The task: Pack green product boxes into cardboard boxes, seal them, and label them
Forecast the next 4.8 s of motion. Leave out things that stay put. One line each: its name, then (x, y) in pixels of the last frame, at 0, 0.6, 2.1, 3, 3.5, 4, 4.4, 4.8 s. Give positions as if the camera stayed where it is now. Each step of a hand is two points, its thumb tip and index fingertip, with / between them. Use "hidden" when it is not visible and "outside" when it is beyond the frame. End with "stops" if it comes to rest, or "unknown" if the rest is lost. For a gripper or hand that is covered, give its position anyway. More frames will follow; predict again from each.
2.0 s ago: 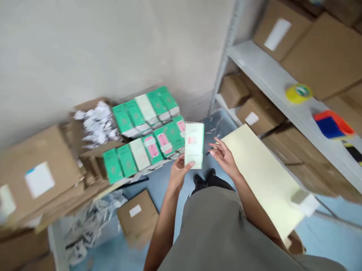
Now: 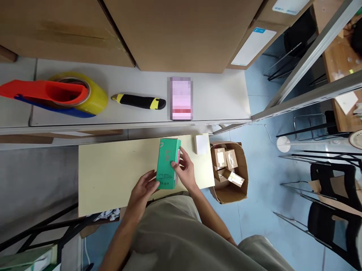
green product box with pink picture: (168, 163) (159, 165) (122, 198) (107, 207) (96, 211) (108, 222) (125, 223) (128, 219)
left hand: (159, 180)/(155, 171) (155, 183)/(149, 169) (116, 231)/(122, 198) (116, 234)/(105, 211) (109, 240)/(105, 201) (100, 238)/(112, 210) (111, 231)/(127, 207) (112, 225)/(123, 212)
right hand: (169, 162)/(177, 147) (163, 164)/(168, 150) (134, 198)/(141, 176) (115, 207)/(133, 173) (108, 211)/(124, 191) (125, 200)/(131, 180) (124, 199)/(136, 183) (133, 202)/(143, 181)

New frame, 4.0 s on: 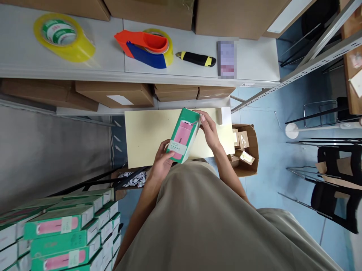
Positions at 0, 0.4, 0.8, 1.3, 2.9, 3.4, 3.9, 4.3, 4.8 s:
green product box with pink picture: (184, 135) (192, 141) (192, 140) (197, 139) (195, 142) (185, 135) (140, 141) (136, 131) (138, 131)
left hand: (174, 151)/(173, 142) (180, 149)/(181, 143) (177, 148)/(179, 146) (183, 155)/(185, 146) (185, 137)/(188, 136) (173, 134)/(176, 134) (135, 153)/(138, 152) (131, 144)/(130, 145) (119, 167)/(120, 163)
right hand: (200, 116)/(193, 113) (196, 119)/(195, 118) (203, 121)/(199, 118) (205, 119)/(201, 117) (200, 162)/(191, 162) (190, 145)/(184, 138) (141, 131)/(139, 126) (139, 124)/(141, 117) (120, 160)/(121, 154)

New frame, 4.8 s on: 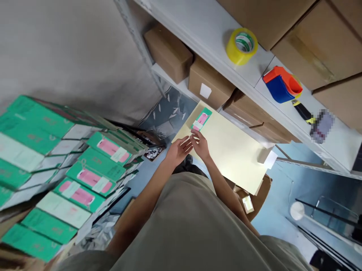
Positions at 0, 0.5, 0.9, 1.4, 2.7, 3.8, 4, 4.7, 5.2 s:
brown cardboard shipping box: hidden outside outside outside (124, 166) (228, 149) (227, 152) stops
left hand: (184, 139)/(187, 137) (151, 193)/(154, 189) outside outside outside/(2, 263) (220, 143)/(220, 142) (224, 144)/(220, 141) (222, 156)/(222, 154) (224, 160)/(224, 156)
right hand: (190, 135)/(190, 131) (150, 193)/(147, 189) outside outside (145, 206)/(167, 178) (248, 168)/(244, 165) (257, 173)/(248, 169) (253, 166)/(250, 162) (237, 174)/(242, 163)

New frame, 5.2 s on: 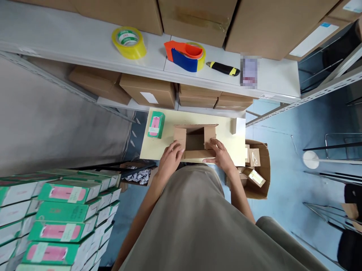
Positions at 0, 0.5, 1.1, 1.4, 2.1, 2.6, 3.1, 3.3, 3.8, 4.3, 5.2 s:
brown cardboard shipping box: (195, 142) (196, 140) (194, 139) (195, 138) (189, 133) (190, 138) (190, 139) (186, 131) stops
orange and blue tape dispenser: (185, 56) (185, 56) (185, 56) (185, 56) (185, 56) (185, 56) (185, 56) (185, 56) (183, 57) (185, 99) (184, 145)
left hand: (182, 150)/(184, 146) (183, 140)/(182, 133) (178, 137)/(171, 133) (178, 136)/(180, 136) (175, 129)/(174, 127) (177, 135)/(177, 135) (177, 133)/(172, 130) (173, 111)/(169, 107) (171, 96)/(173, 90) (178, 128)/(178, 125) (172, 130)/(174, 132)
right hand: (202, 157)/(205, 143) (210, 142)/(218, 129) (212, 133)/(214, 131) (214, 131)/(203, 135) (206, 126)/(201, 129) (208, 134)/(203, 135) (206, 130)/(210, 126) (199, 103)/(202, 94) (184, 69)/(187, 53) (182, 110)/(185, 105) (184, 156)/(188, 150)

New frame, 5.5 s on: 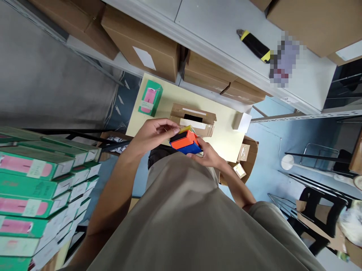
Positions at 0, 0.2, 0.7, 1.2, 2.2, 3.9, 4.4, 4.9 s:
brown cardboard shipping box: (194, 120) (194, 120) (194, 120) (194, 120) (194, 120) (205, 125) (208, 127) (205, 127)
orange and blue tape dispenser: (186, 141) (187, 142) (190, 147) (204, 112) (196, 123) (232, 133) (226, 132) (223, 139)
left hand: (184, 131)/(178, 129) (184, 132)/(178, 130) (171, 128)/(168, 131) (162, 107)/(161, 116) (166, 116)/(162, 120) (170, 118)/(170, 120) (171, 118)/(171, 121) (180, 120)/(176, 121)
right hand: (186, 155)/(190, 147) (187, 155)/(190, 145) (192, 153)/(199, 152) (202, 115)/(210, 120) (193, 127)/(203, 128) (225, 136)/(231, 135) (217, 133)/(221, 133) (218, 140)/(222, 140)

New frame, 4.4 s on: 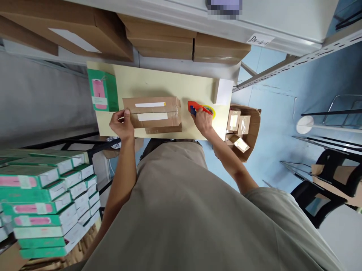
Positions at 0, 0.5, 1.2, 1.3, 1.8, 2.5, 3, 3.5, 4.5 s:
brown cardboard shipping box: (153, 114) (145, 116) (130, 123) (117, 119) (129, 117) (94, 108) (118, 119) (122, 107) (110, 131)
orange and blue tape dispenser: (201, 111) (201, 120) (200, 123) stops
left hand: (126, 110)/(127, 113) (136, 110)/(135, 111) (136, 112)/(138, 114) (128, 114)/(132, 110) (130, 125)/(134, 117) (89, 103)/(110, 105) (136, 127)/(128, 109) (141, 131)/(135, 113) (117, 145)/(113, 135)
right hand: (192, 114)/(198, 112) (196, 122)/(202, 120) (168, 108)/(174, 110) (164, 112)/(171, 110) (163, 123)/(172, 125) (174, 113)/(173, 111) (154, 111)/(163, 100) (158, 108)/(166, 87) unknown

